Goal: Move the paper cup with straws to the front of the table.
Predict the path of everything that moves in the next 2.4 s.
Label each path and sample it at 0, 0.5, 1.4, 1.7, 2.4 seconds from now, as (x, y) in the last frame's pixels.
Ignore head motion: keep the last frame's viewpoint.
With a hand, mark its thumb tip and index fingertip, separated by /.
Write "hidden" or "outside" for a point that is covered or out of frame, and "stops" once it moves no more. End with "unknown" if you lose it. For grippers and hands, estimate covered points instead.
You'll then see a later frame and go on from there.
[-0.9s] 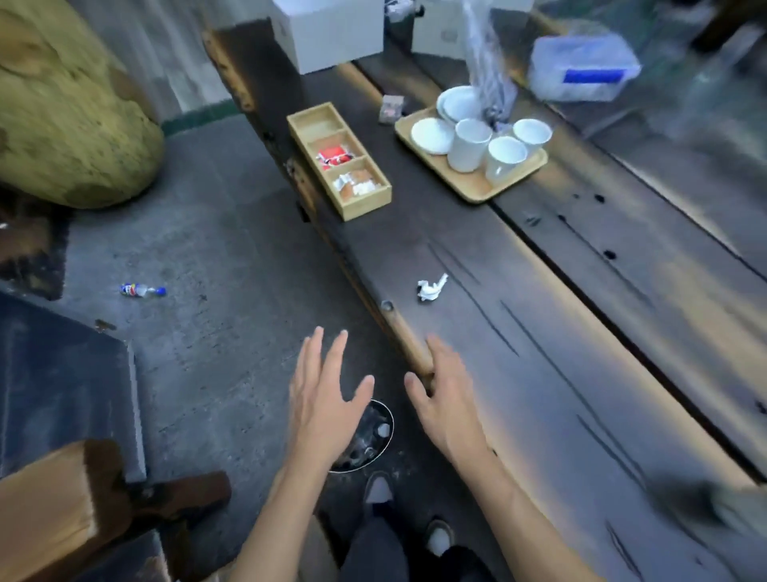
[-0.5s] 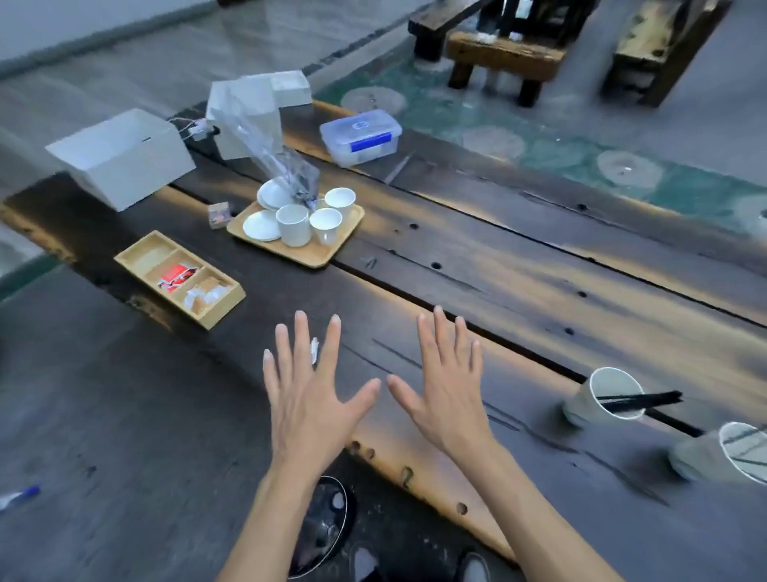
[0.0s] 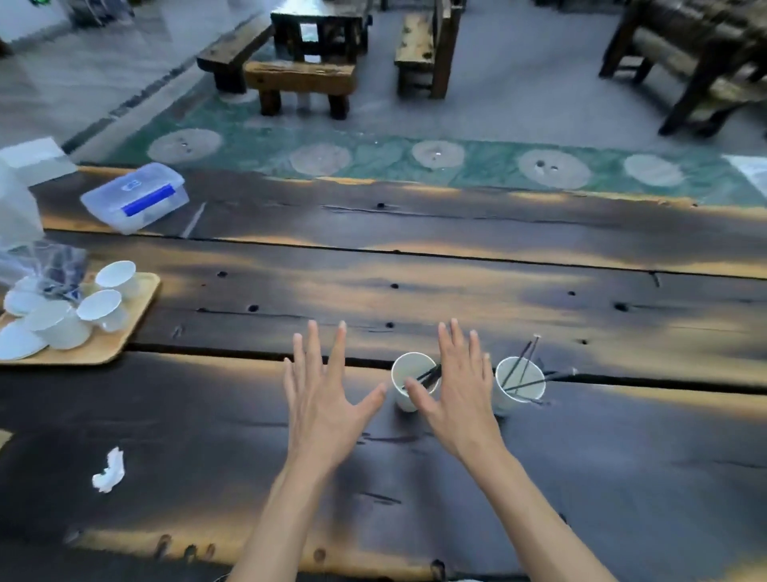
paper cup with black straws: (412, 382) (412, 382) (403, 383) (404, 340) (410, 224)
paper cup with wrapped straws: (516, 384) (516, 384) (512, 384) (506, 345) (486, 227)
left hand: (384, 384)/(336, 322) (446, 396)/(396, 339) (439, 387)/(402, 355) (438, 342)/(404, 315) (429, 225)/(414, 205)
right hand: (409, 380)/(444, 324) (534, 404)/(593, 360) (497, 394)/(522, 365) (490, 352)/(515, 331) (471, 228)/(493, 217)

